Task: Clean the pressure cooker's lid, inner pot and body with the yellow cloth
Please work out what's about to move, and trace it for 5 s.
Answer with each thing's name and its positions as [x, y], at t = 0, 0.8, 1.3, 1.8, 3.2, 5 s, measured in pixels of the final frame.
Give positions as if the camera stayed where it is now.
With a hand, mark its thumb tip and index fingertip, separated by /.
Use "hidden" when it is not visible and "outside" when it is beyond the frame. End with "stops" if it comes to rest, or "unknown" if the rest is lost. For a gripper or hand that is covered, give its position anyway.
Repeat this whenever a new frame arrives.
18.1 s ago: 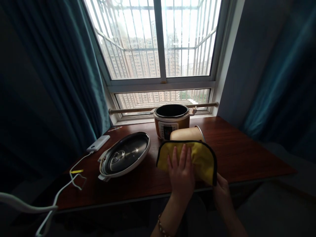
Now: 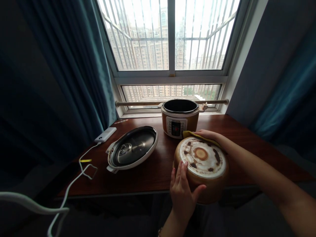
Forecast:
yellow cloth with black trim: [200, 137] [217, 166] [211, 157] [203, 155] [208, 174] hidden
left hand: [203, 186]/[184, 165] [203, 184]/[186, 165] [202, 184]/[185, 165] [200, 182]/[185, 165] [190, 196]/[180, 167] unknown
right hand: [193, 133]/[192, 138] [219, 159]/[212, 153] [197, 155]/[192, 146] [188, 160]/[178, 153] [199, 178]/[194, 166] [223, 152]/[219, 146]

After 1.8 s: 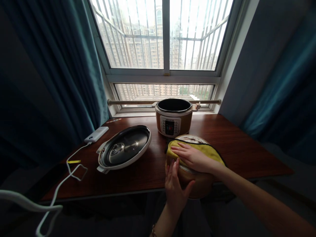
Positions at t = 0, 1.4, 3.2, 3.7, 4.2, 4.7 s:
yellow cloth with black trim: [195, 153] [198, 171] hidden [169, 180] [148, 176] [148, 176]
left hand: [191, 179]/[177, 163] [181, 193]/[172, 165] unknown
right hand: [180, 158]/[171, 151] [190, 175]/[185, 164] [213, 150]/[210, 144] [213, 150]/[209, 145] [212, 150]/[209, 145] [224, 179]/[221, 169]

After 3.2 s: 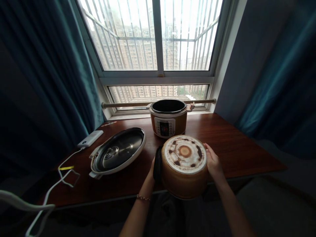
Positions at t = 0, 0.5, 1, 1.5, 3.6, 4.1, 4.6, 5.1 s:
gold inner pot: [184, 166] [185, 169] [184, 170] [184, 170] [200, 141] [232, 139] [242, 144] [239, 145]
yellow cloth with black trim: hidden [163, 183] [142, 180] stops
right hand: [207, 150]/[204, 144] [206, 150]/[203, 145] [206, 150]/[203, 145] [216, 179]/[213, 169] [214, 161]/[212, 160] [250, 116]/[252, 114] unknown

